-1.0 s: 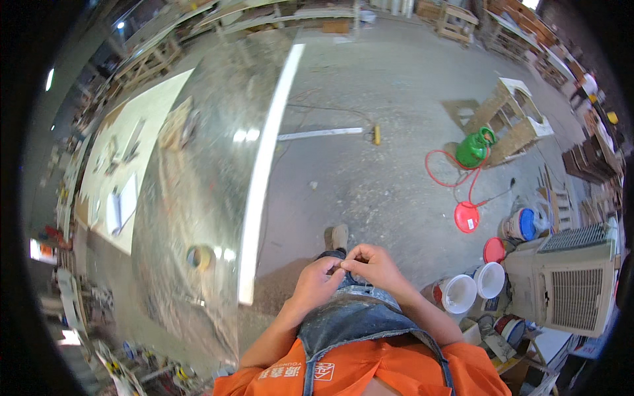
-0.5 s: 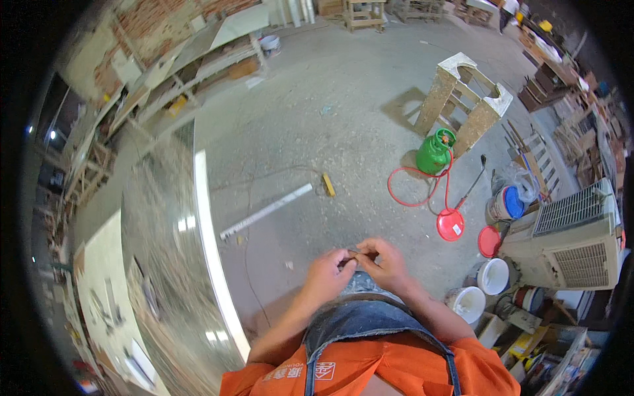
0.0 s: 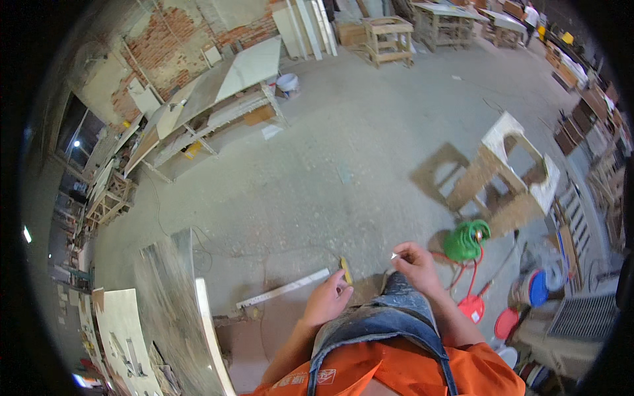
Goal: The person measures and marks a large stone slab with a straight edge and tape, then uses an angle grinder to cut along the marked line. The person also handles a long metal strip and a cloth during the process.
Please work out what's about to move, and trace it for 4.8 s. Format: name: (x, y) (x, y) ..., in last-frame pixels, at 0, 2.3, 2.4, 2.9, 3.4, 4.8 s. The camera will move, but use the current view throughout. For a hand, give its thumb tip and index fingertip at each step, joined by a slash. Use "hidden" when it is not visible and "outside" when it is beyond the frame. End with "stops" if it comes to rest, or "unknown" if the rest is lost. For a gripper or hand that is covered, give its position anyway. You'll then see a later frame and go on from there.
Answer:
left hand: (350, 290)/(343, 271) outside (266, 4)/(259, 0) (267, 42)/(264, 44) (263, 44)/(262, 46) (267, 32)/(268, 34)
right hand: (393, 261)/(394, 251) (345, 49)/(346, 49) (336, 41)/(338, 42) (280, 35)/(279, 37) (250, 52)/(250, 53) (227, 69)/(225, 71)

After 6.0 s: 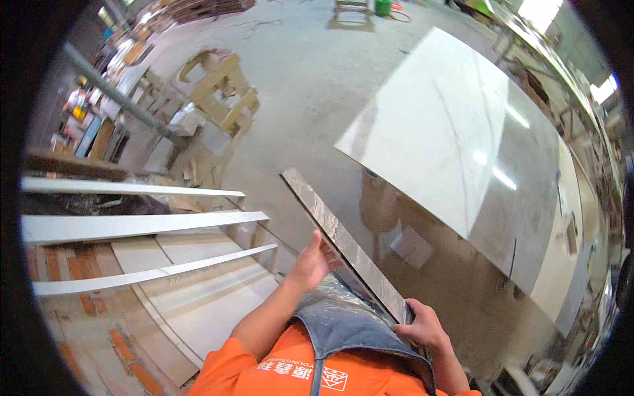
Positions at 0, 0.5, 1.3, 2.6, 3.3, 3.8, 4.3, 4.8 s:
dark grey marble strip: (347, 247) (299, 157) (263, 51) outside outside (485, 21) (520, 38) (540, 53)
dark grey marble strip: hidden hidden (269, 48) hidden hidden hidden (528, 52) (561, 80)
left hand: (318, 233)/(334, 234) (286, 146)/(303, 144) (255, 47)/(276, 44) outside outside (488, 16)/(491, 22) (521, 35)/(524, 42) (538, 44)/(543, 52)
right hand: (394, 327)/(403, 305) (373, 244)/(384, 209) (294, 103)/(296, 104) (370, 13)/(380, 11) (432, 13)/(441, 17) (471, 26)/(480, 35) (511, 48)/(518, 57) (549, 82)/(554, 89)

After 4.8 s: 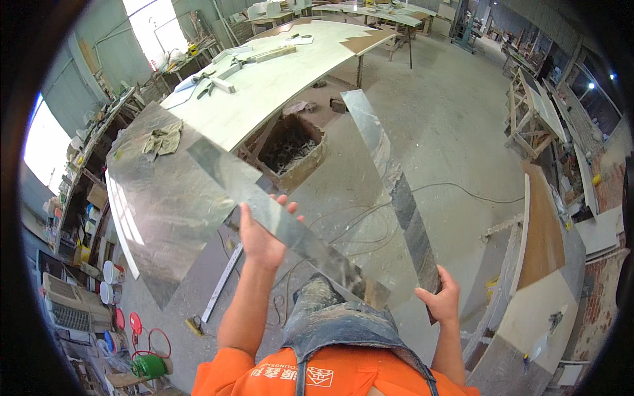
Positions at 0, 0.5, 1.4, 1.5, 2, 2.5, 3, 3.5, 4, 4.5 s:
dark grey marble strip: (282, 224) (296, 97) (277, 105) (273, 106) (256, 106) hidden hidden hidden hidden (306, 93)
dark grey marble strip: (398, 193) (376, 111) (340, 58) (336, 57) (336, 51) (355, 62) stops
angle grinder: hidden hidden hidden hidden hidden (559, 194) (559, 194) (559, 194) (545, 228) (554, 179)
left hand: (244, 205)/(274, 196) (260, 107)/(275, 109) (259, 109)/(262, 117) (258, 111)/(260, 118) (249, 119)/(244, 128) (311, 82)/(304, 85) (416, 96)/(412, 95) (450, 102)/(448, 102) (459, 124)/(454, 123) (473, 127)/(468, 126)
right hand: (417, 291)/(430, 268) (399, 184)/(411, 173) (354, 92)/(361, 89) (349, 91)/(357, 88) (339, 88)/(345, 87) (422, 117)/(425, 122) (497, 139)/(495, 144) (546, 180)/(544, 181) (554, 227)/(551, 229) (554, 173)/(552, 178)

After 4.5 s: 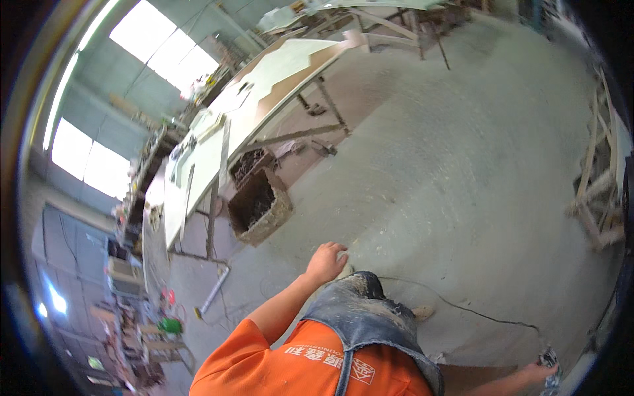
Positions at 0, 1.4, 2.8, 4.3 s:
angle grinder: (550, 369) (246, 142) (210, 148) (213, 263)
left hand: (346, 257)/(345, 250) (260, 184)/(255, 170) (227, 163)/(222, 160) (214, 255)/(222, 264)
right hand: (554, 364)/(550, 364) (262, 119)/(256, 127) (221, 125)/(221, 133) (221, 221)/(228, 228)

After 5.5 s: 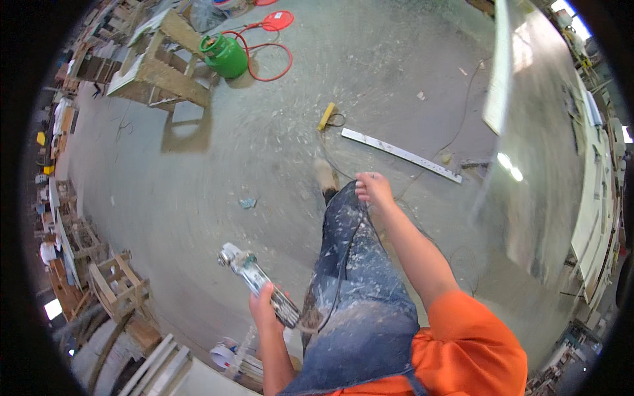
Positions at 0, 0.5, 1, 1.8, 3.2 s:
angle grinder: (258, 284) (225, 219) (219, 195) (202, 203) (311, 231)
yellow power strip: (326, 116) (326, 116) (326, 117) (333, 138) (444, 261)
left hand: (266, 285)/(268, 285) (231, 216)/(231, 230) (226, 189)/(229, 205) (206, 201)/(208, 215) (298, 248)/(297, 235)
right hand: (357, 175)/(359, 179) (327, 130)/(339, 137) (326, 135)/(334, 139) (338, 159)/(352, 146) (447, 292)/(458, 286)

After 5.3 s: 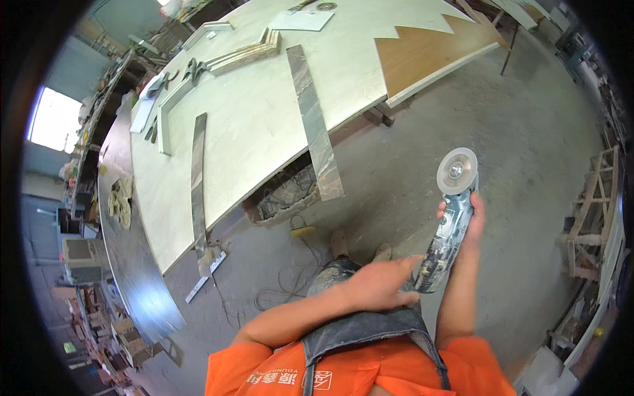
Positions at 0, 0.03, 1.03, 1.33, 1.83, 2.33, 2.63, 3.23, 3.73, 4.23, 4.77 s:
dark grey marble strip: (314, 121) (314, 121) (298, 169) (298, 173) (298, 177) (297, 180) (296, 183) (296, 184) (296, 184) (297, 184) hidden
angle grinder: (449, 226) (450, 227) (389, 257) (388, 257) (386, 255) (384, 259) stops
left hand: (411, 291)/(415, 252) (407, 289)/(416, 251) (311, 117)/(299, 100) (306, 119)/(296, 103) stops
right hand: (476, 192)/(454, 185) (476, 191)/(455, 184) (379, 228)/(361, 228) (377, 231)/(358, 228) (375, 232)/(355, 230) (374, 236)/(353, 234) stops

